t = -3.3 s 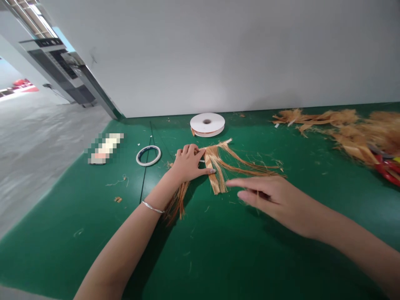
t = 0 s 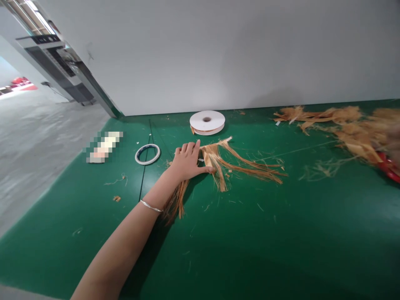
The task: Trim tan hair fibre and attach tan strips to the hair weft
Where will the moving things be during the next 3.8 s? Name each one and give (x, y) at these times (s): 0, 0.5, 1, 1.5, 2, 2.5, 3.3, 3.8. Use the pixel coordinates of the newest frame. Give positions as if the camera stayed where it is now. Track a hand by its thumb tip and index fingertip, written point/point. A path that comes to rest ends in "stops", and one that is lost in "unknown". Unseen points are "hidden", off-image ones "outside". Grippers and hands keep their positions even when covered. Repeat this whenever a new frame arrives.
thin white tape roll: (148, 154) (148, 154) (148, 154) (148, 154) (148, 154) (149, 147) (237, 141) (236, 142)
tan ribbon strip: (217, 175) (228, 179) stops
left hand: (214, 169)/(200, 141) (203, 152)/(203, 143) (267, 205)/(266, 196) (225, 184)/(226, 194) (199, 150)/(201, 149) (157, 148)/(155, 153) (235, 165)/(244, 145) (241, 169)/(241, 158)

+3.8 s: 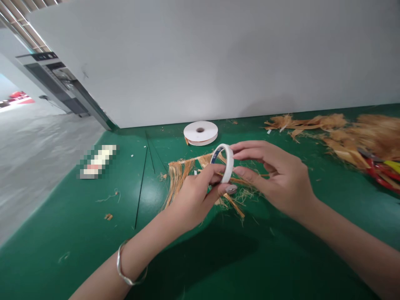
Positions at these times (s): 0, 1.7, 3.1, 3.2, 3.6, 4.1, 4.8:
thin white tape roll: (222, 163) (240, 200) (219, 175) (217, 174) (218, 174) (203, 172) (144, 167)
left hand: (231, 187)/(231, 175) (258, 231)/(235, 203) (241, 200)/(242, 199) (240, 200)/(240, 199) (232, 187)/(235, 199) (225, 187)/(221, 187) (154, 169)/(150, 173)

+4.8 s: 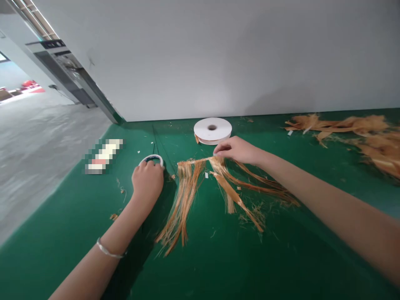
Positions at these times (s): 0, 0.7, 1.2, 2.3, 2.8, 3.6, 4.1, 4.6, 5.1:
left hand: (162, 168)/(158, 172) (204, 172)/(201, 165) (206, 173)/(201, 165) (208, 172)/(204, 162) (208, 171)/(205, 162) (208, 171)/(207, 159) (208, 171)/(207, 160) (208, 170)/(208, 159) (204, 159)/(205, 158)
right hand: (217, 155)/(215, 157) (210, 157)/(207, 146) (208, 159)/(205, 149) (211, 158)/(208, 152) (212, 158)/(208, 152) (216, 152)/(216, 157) (214, 153)/(216, 159) (212, 154)/(214, 159) (213, 168)/(218, 168)

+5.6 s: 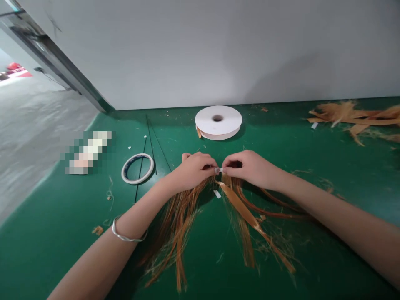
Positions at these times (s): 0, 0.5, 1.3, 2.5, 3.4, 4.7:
tan ribbon strip: (251, 219) (251, 219) (251, 219) (250, 209) stops
left hand: (218, 168)/(216, 175) (214, 162)/(214, 162) (222, 167)/(220, 176) (222, 168)/(219, 173) (224, 168)/(221, 174) (224, 168)/(222, 175)

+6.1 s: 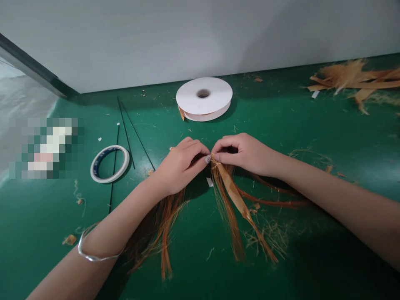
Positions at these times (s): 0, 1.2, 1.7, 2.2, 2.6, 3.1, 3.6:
right hand: (213, 157)/(213, 162) (215, 161)/(215, 166) (214, 160)/(213, 165) (213, 157)/(223, 163) (212, 159)/(222, 168) (213, 159)/(221, 168) (211, 160)/(216, 164)

